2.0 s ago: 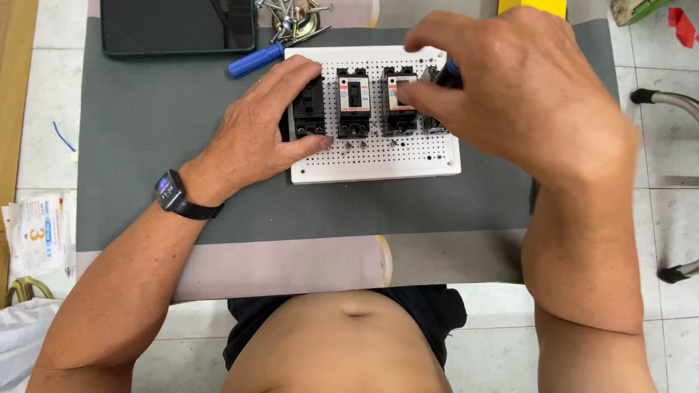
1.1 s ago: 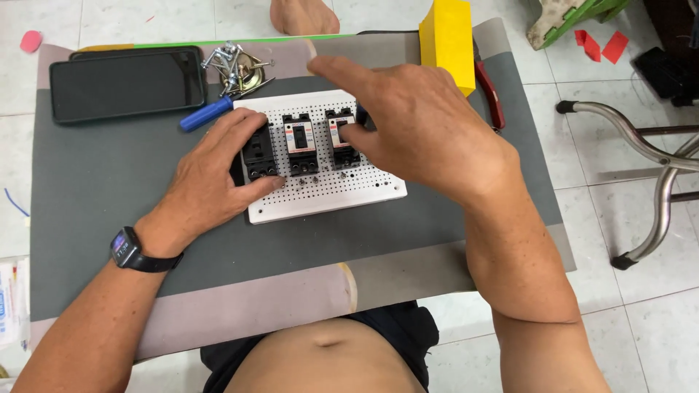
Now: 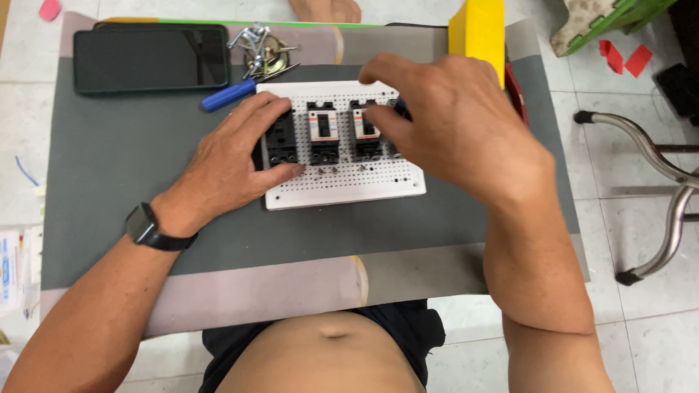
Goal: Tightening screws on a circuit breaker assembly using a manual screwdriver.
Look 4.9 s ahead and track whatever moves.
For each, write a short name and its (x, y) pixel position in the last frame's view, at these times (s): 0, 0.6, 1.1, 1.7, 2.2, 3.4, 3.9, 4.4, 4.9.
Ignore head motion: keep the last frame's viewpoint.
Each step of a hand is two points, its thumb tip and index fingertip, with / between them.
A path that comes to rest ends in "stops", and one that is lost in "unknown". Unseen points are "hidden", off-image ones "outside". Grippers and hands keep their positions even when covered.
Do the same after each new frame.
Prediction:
blue and black screwdriver: (402, 108) (398, 107) (418, 112) (389, 119) (387, 118) (403, 109) (381, 115) (393, 117) (392, 115)
right hand: (380, 107)/(375, 79) (382, 111)/(395, 62) (407, 100)/(414, 81) (367, 119)/(359, 75) (384, 121)/(358, 93) (378, 104)/(375, 86) (384, 119)/(339, 80) (367, 115)/(372, 93) (391, 103)/(370, 74)

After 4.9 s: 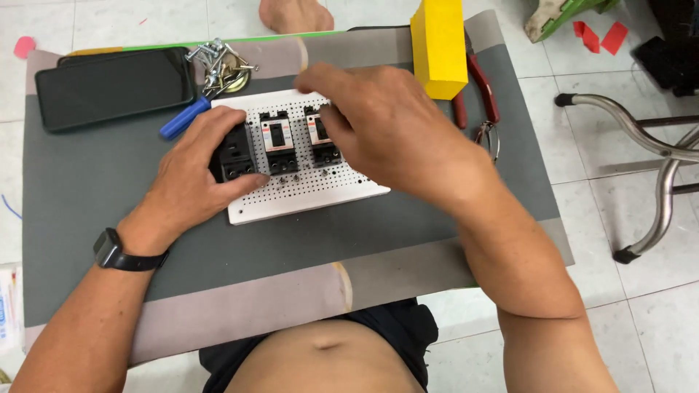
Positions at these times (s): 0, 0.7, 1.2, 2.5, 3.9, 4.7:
right hand: (336, 110)/(308, 85) (335, 128)/(297, 102) (334, 133)/(303, 90) (343, 119)/(314, 93) (330, 111)/(307, 103) (339, 113)/(311, 99)

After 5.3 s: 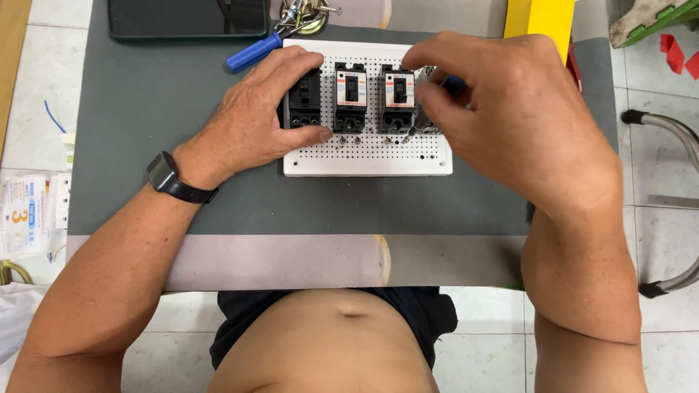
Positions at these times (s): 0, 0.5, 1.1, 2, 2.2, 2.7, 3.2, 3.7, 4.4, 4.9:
blue and black screwdriver: (446, 90) (433, 97) (435, 100) (425, 107) (429, 93) (439, 96) (448, 91) (467, 69) (461, 67) hidden
left hand: (321, 138)/(318, 60) (322, 138)/(320, 62) (319, 136)/(318, 61) (316, 136)/(317, 61) (316, 136)/(315, 60) (315, 135)/(316, 59) (313, 132)/(315, 55) (312, 132)/(313, 55) (309, 129)/(309, 50) (302, 133)/(298, 52)
right hand: (438, 88)/(411, 60) (421, 100)/(404, 71) (428, 104)/(411, 74) (423, 113)/(399, 85) (413, 90)/(416, 65) (429, 83)/(456, 75) (423, 81)/(448, 79) (453, 57)/(474, 64) (441, 72)/(454, 45) (429, 66)/(429, 42)

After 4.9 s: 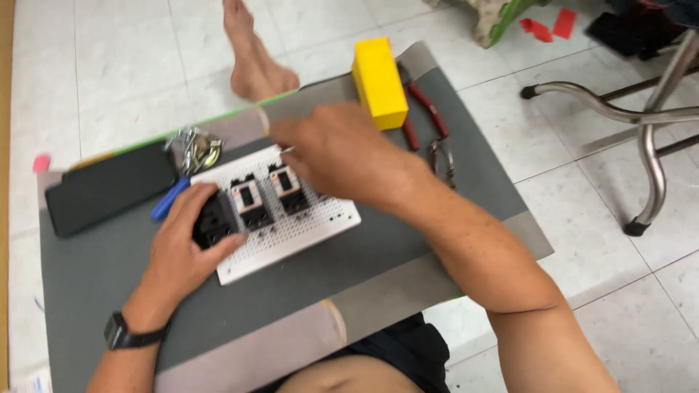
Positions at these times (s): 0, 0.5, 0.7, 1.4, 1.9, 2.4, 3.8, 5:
yellow box: (379, 83) (379, 83) (379, 83) (379, 83) (369, 69) (407, 145) (458, 240) (458, 240)
left hand: (243, 240)/(215, 187) (250, 239)/(223, 186) (250, 239)/(225, 187) (277, 250)/(255, 212) (417, 105)/(400, 66) (430, 185)/(423, 153) (433, 313)/(408, 247) (253, 225)/(230, 186)
right hand: (293, 161)/(287, 146) (299, 170)/(260, 156) (303, 163)/(278, 168) (303, 170)/(271, 159) (284, 166)/(286, 157) (297, 161)/(302, 163) (321, 133)/(312, 117) (332, 137)/(309, 123)

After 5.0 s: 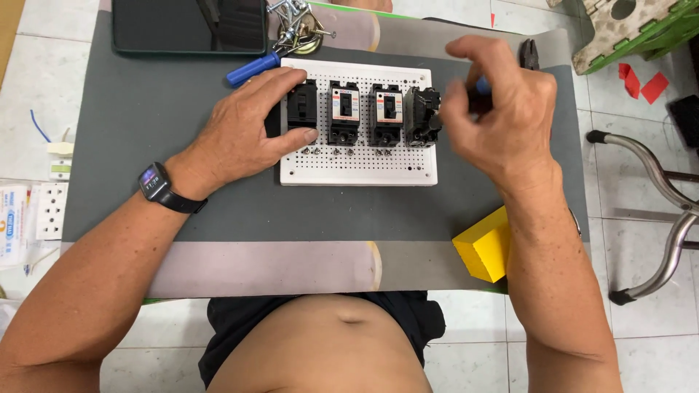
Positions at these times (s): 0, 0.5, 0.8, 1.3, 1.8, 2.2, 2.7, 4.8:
blue and black screwdriver: (472, 96) (475, 88) (473, 93) (467, 96) (465, 90) (461, 93) (455, 94) hidden
left hand: (306, 135)/(303, 77) (308, 134)/(306, 73) (308, 135)/(305, 76) (307, 135)/(304, 77) (306, 136)/(303, 76) (306, 137)/(303, 76) (307, 135)/(303, 77) (209, 77)/(234, 36)
right hand: (462, 81)/(454, 49) (469, 78)/(463, 31) (461, 67)/(463, 38) (444, 75)/(463, 30) (448, 92)/(457, 24) (452, 86)/(443, 51) (433, 85)/(441, 34) unknown

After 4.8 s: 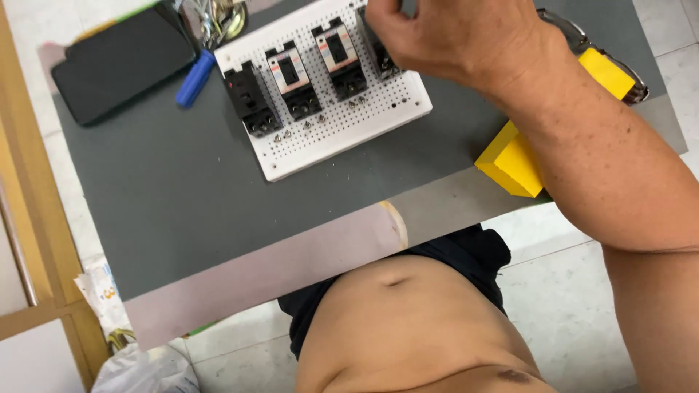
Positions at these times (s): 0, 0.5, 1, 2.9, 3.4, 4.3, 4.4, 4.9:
blue and black screwdriver: hidden (391, 32) (384, 14) outside outside outside (351, 1) outside

